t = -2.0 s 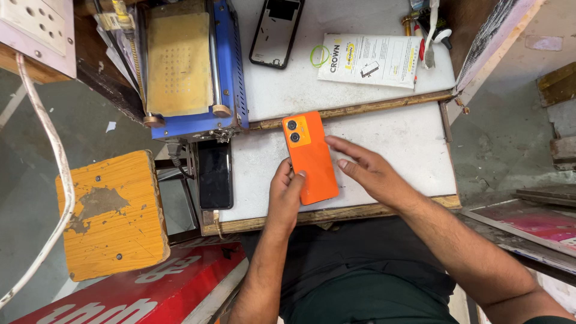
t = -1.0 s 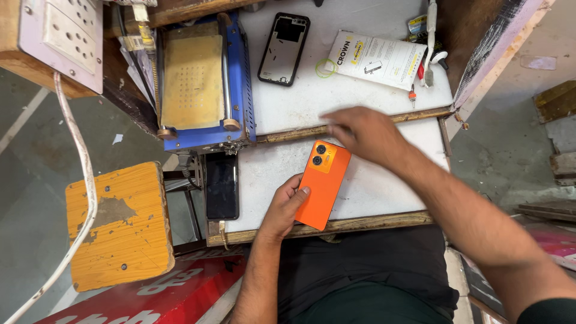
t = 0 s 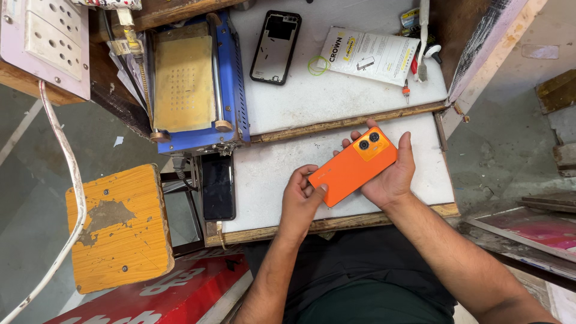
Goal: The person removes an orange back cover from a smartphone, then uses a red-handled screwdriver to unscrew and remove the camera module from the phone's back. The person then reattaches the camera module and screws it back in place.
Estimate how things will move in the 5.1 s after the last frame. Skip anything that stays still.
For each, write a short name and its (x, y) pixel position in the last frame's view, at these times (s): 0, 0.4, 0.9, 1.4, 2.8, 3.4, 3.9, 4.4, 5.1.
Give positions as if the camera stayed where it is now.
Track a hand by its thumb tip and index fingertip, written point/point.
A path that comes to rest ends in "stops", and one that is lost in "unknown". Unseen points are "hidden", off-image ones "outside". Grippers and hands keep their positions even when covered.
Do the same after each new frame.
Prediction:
smartphone: (353, 167) (356, 167) (357, 167) (358, 165) (357, 169) (352, 169) (349, 168) (303, 158) (281, 176)
orange phone back cover with grey inside: (352, 167) (357, 168) (358, 168) (358, 165) (345, 160) (284, 179) (255, 176) stops
white Crown package: (369, 56) (369, 56) (369, 56) (369, 56) (369, 56) (369, 56) (369, 56) (358, 48) (367, 76)
left hand: (326, 185)/(319, 166) (347, 205)/(320, 168) (345, 204)/(319, 169) (344, 202)/(324, 167) (312, 189)/(315, 172) (250, 200)/(234, 190) (329, 184)/(334, 178) (286, 176)/(292, 165) (262, 195)/(272, 182)
right hand: (412, 131)/(368, 121) (416, 138)/(369, 128) (412, 138)/(368, 130) (415, 138)/(367, 127) (401, 132)/(362, 121) (397, 132)/(359, 123) (386, 122)/(347, 117) (365, 67)/(358, 43) (398, 86)/(391, 77)

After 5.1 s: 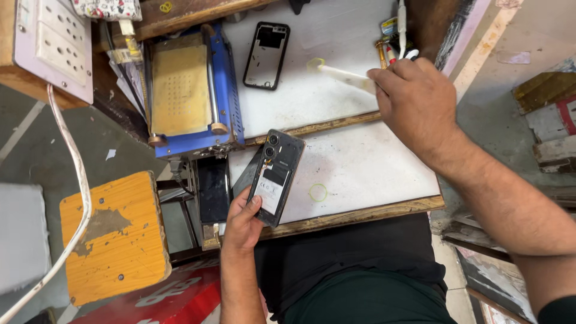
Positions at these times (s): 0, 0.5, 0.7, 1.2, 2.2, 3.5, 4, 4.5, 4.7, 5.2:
smartphone: (275, 177) (277, 188) (280, 186) (281, 186) (294, 187) (319, 180) (326, 182) (336, 164) (332, 166) (330, 163)
white Crown package: (353, 79) (352, 85) (354, 86) (354, 86) (347, 86) (352, 183) stops
red-handled screwdriver: (391, 52) (391, 52) (391, 52) (391, 52) (391, 52) (391, 52) (391, 52) (391, 52) (391, 52) (417, 51)
white cleaning brush: (402, 31) (402, 31) (402, 31) (402, 31) (402, 31) (402, 31) (402, 31) (402, 31) (380, 34) (375, 46)
green rubber band: (318, 192) (318, 192) (318, 192) (318, 193) (318, 31) stops
yellow rubber band: (315, 65) (315, 65) (336, 146) (318, 183) (318, 29) stops
left hand: (257, 196)/(267, 185) (258, 207)/(267, 196) (262, 205)/(271, 194) (264, 204)/(273, 195) (274, 203)/(283, 196) (300, 195)/(306, 192) (329, 219)/(303, 184) (329, 192)/(318, 162) (325, 195)/(314, 175) (320, 196)/(314, 185)
right hand: (381, 88)/(375, 79) (360, 119)/(352, 104) (340, 162)/(338, 155) (325, 191)/(320, 183) (352, 115)/(332, 93) (371, 189)/(362, 175) (368, 182)/(357, 160) (394, 100)/(393, 84) (394, 84)/(394, 64) (400, 49)/(403, 49)

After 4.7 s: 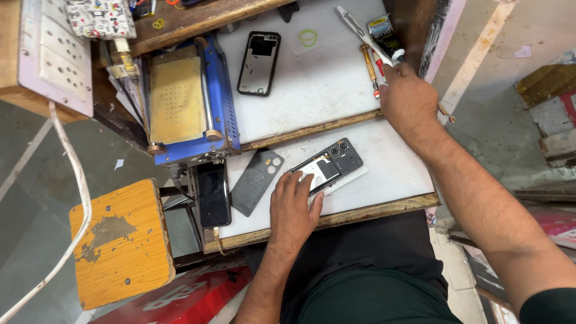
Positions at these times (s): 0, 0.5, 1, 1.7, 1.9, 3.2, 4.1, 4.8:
red-handled screwdriver: (379, 65) (398, 53) (338, 112) (274, 175) (276, 174) (287, 172) (283, 169) (249, 175)
white cleaning brush: (365, 38) (361, 51) stops
left hand: (321, 196)/(310, 176) (316, 197)/(310, 186) (303, 187)/(302, 171) (283, 177)/(261, 161) (285, 176)/(266, 161) (290, 172)/(287, 156) (290, 170)/(281, 155) (260, 172)/(237, 156)
right hand: (384, 85)/(383, 65) (386, 51)/(390, 51) (320, 190)/(312, 173) (316, 205)/(305, 180) (313, 210)/(303, 186) (314, 208)/(303, 187) (315, 209)/(304, 187) (308, 196)/(303, 177)

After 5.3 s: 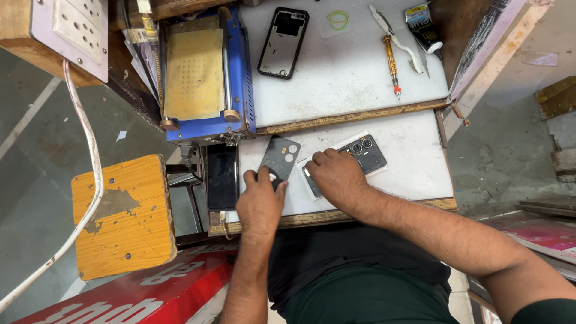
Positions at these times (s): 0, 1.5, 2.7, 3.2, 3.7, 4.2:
red-handled screwdriver: (272, 178) (299, 188) (302, 194) stops
left hand: (286, 186)/(262, 172) (322, 197)/(291, 167) (326, 203)/(294, 167) stops
right hand: (323, 178)/(316, 166) (310, 167)/(305, 156) (322, 175)/(316, 165) (322, 173)/(316, 162) (319, 172)/(313, 161) (317, 174)/(312, 164)

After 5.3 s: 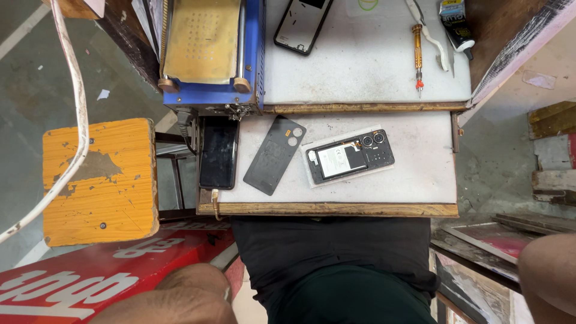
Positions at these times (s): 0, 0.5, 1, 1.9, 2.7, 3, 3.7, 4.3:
smartphone: (350, 157) (350, 157) (350, 157) (350, 157) (350, 157) (350, 157) (395, 138) (403, 101)
red-handled screwdriver: hidden hidden (160, 284) (294, 153) (305, 151) (301, 147) (287, 150) (275, 154)

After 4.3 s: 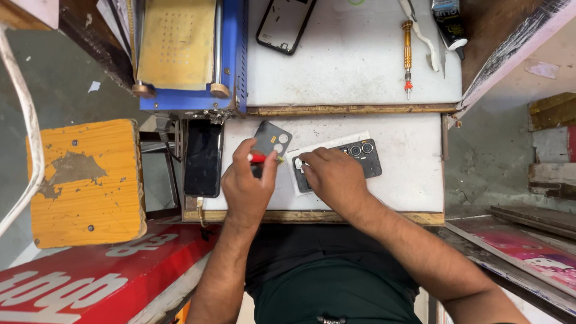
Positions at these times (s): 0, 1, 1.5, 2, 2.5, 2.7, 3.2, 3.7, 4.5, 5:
red-handled screwdriver: (259, 157) (283, 184) (287, 182) (291, 180) (295, 178) (290, 175) (276, 178) (294, 173) (301, 171) (296, 167)
left hand: (275, 154)/(252, 139) (298, 182)/(279, 171) (307, 188)/(302, 177) (302, 182)/(296, 167) (303, 180)/(293, 161) (304, 180)/(291, 163) (291, 177)/(270, 165) (303, 176)/(292, 161) (305, 173)/(299, 156) (305, 171)/(296, 149)
right hand: (305, 168)/(302, 158) (301, 163)/(296, 151) (271, 156)/(273, 148) (298, 148)/(294, 143) (316, 188)/(310, 177) (316, 186)/(312, 174) (312, 184)/(310, 171) (319, 173)/(315, 161) (318, 176)/(315, 165) (316, 178)/(314, 167)

